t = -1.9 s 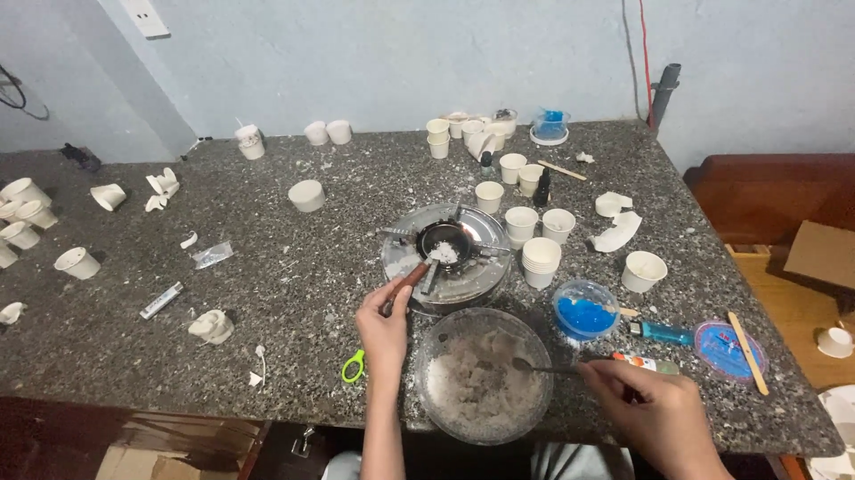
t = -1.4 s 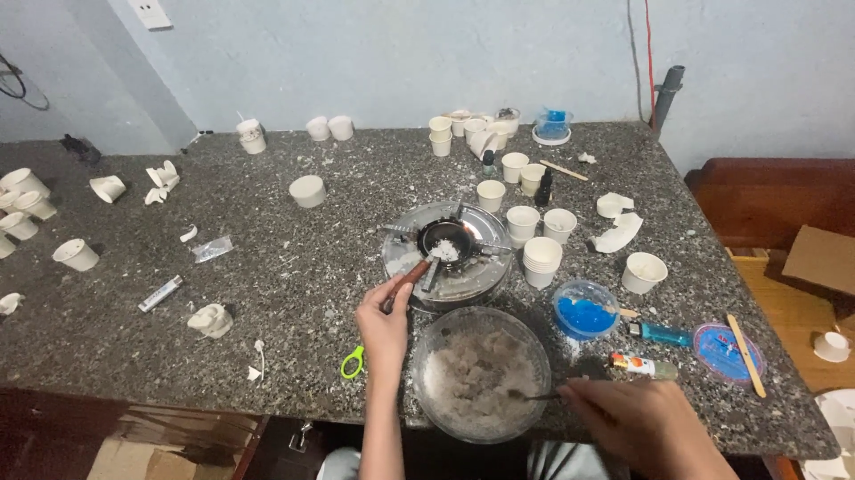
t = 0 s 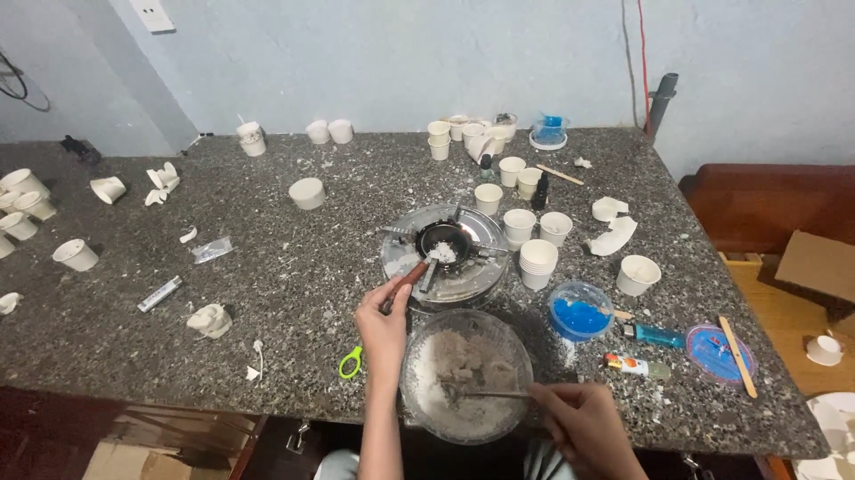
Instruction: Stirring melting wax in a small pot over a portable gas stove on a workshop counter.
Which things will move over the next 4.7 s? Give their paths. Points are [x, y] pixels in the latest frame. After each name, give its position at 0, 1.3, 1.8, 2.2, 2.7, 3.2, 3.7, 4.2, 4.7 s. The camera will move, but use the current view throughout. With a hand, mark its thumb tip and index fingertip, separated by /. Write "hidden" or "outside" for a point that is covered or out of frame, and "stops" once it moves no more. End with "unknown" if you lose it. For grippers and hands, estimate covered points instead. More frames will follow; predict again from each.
metal spoon: [494, 393] [471, 261] [476, 263] [487, 265] [518, 358] [509, 392] [498, 361] [492, 356] [487, 366]
right hand: [530, 389]/[518, 403] [489, 271]/[501, 294] [494, 273]/[492, 271] [517, 283]/[512, 290] [557, 360]/[555, 354] [537, 401]/[536, 390] [521, 373]/[520, 369] [517, 354]/[514, 362] [519, 363]/[513, 379]

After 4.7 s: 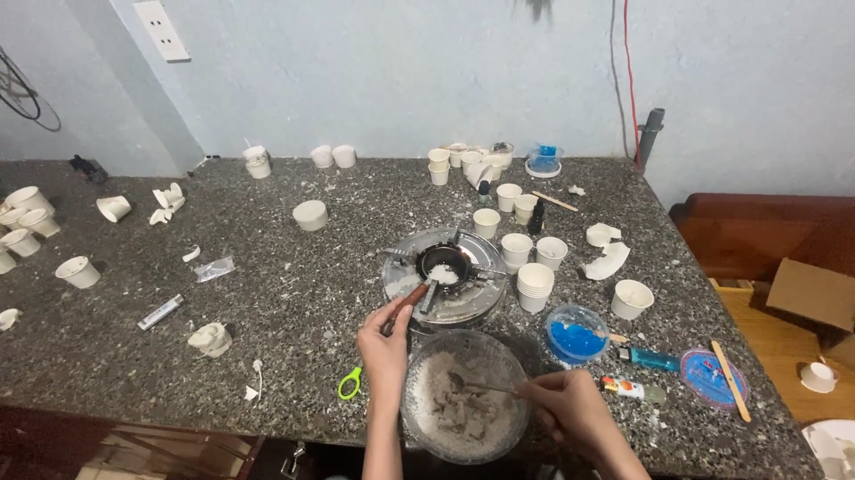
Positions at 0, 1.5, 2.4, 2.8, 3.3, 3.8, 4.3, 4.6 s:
metal spoon: [486, 388] [476, 391] [477, 286] [492, 333] [502, 395] [483, 409] [513, 411] [521, 429]
right hand: [518, 385]/[512, 401] [516, 394]/[505, 408] [495, 300]/[498, 329] [531, 348]/[526, 348] [523, 404]/[521, 395] [514, 430]/[512, 414] [546, 427]/[544, 429] [551, 431]/[552, 424]

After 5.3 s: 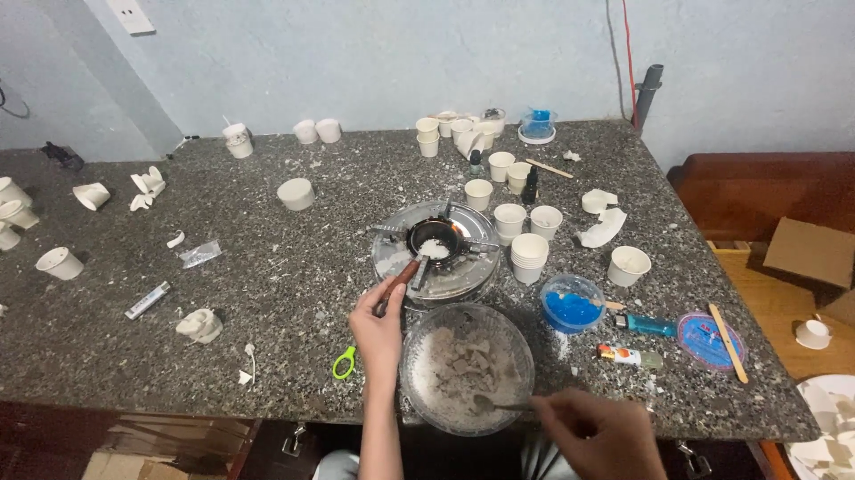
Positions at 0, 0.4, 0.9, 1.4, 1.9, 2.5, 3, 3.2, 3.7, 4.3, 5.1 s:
metal spoon: [510, 407] [506, 398] [481, 401] [464, 382] [492, 331] [462, 255] [465, 257] [465, 257] [482, 266] [483, 399] [510, 386]
right hand: [534, 411]/[536, 416] [537, 400]/[536, 394] [508, 400]/[520, 430] [499, 384]/[494, 410] [538, 344]/[528, 364] [478, 273]/[480, 273] [484, 273]/[484, 272] [485, 272]/[485, 274] [512, 278]/[506, 281] [515, 421]/[517, 410] [535, 402]/[536, 386]

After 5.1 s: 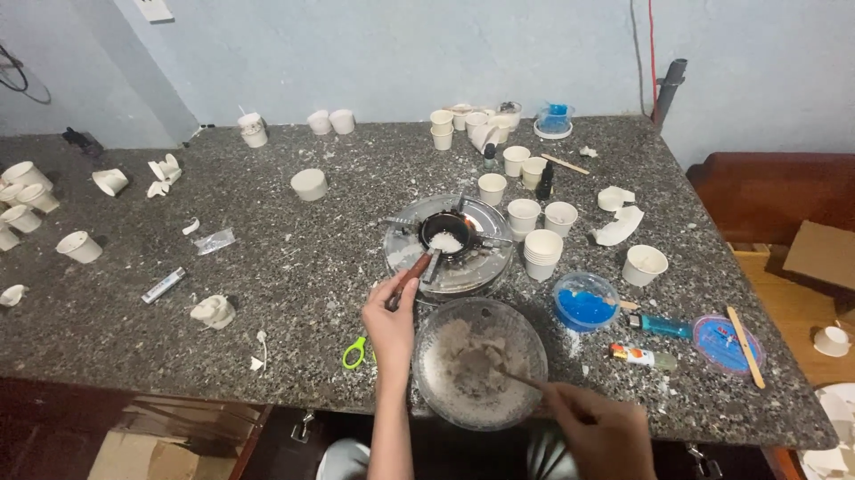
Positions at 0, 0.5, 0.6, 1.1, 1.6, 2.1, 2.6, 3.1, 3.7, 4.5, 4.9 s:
metal spoon: [520, 379] [489, 399] [487, 391] [490, 399] [485, 385] [472, 415] [511, 410] [488, 400] [508, 376] [468, 254] [467, 259]
right hand: [545, 396]/[546, 380] [516, 410]/[516, 420] [516, 402]/[519, 406] [517, 412]/[517, 422] [506, 397]/[508, 414] [510, 453]/[501, 438] [531, 426]/[549, 440] [515, 402]/[527, 433] [534, 384]/[535, 403] [482, 266]/[493, 279] [476, 272]/[480, 277]

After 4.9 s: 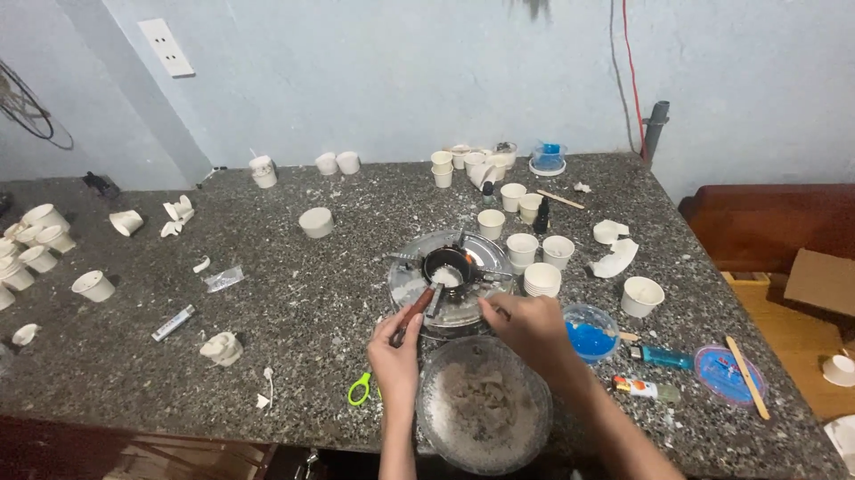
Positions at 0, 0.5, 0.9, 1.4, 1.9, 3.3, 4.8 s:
metal spoon: [472, 292] [481, 283] [477, 274] [473, 274] [471, 281] [472, 275] [464, 278]
right hand: [481, 304]/[485, 310] [498, 299]/[499, 302] [494, 280]/[495, 281] [486, 286]/[488, 289] [483, 289]/[484, 293] [488, 278]/[489, 280] [472, 280]/[475, 276]

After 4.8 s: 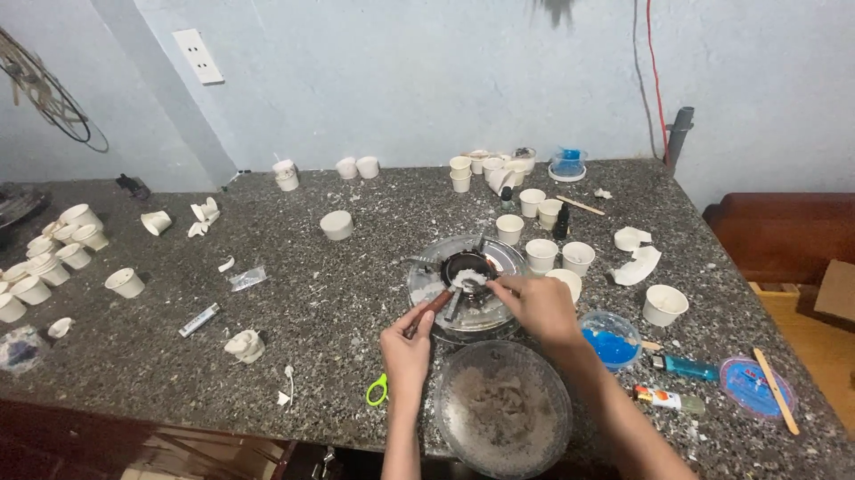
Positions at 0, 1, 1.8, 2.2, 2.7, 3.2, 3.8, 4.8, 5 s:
metal spoon: [482, 284] [484, 286] [482, 275] [478, 275] [480, 275] [479, 274] [480, 278] [481, 277] [487, 263]
right hand: [491, 286]/[493, 282] [491, 292]/[495, 289] [493, 274]/[510, 288] [486, 274]/[494, 285] [491, 276]/[496, 285] [489, 275]/[494, 273] [492, 280]/[494, 283] [492, 277]/[494, 282] [499, 266]/[501, 263]

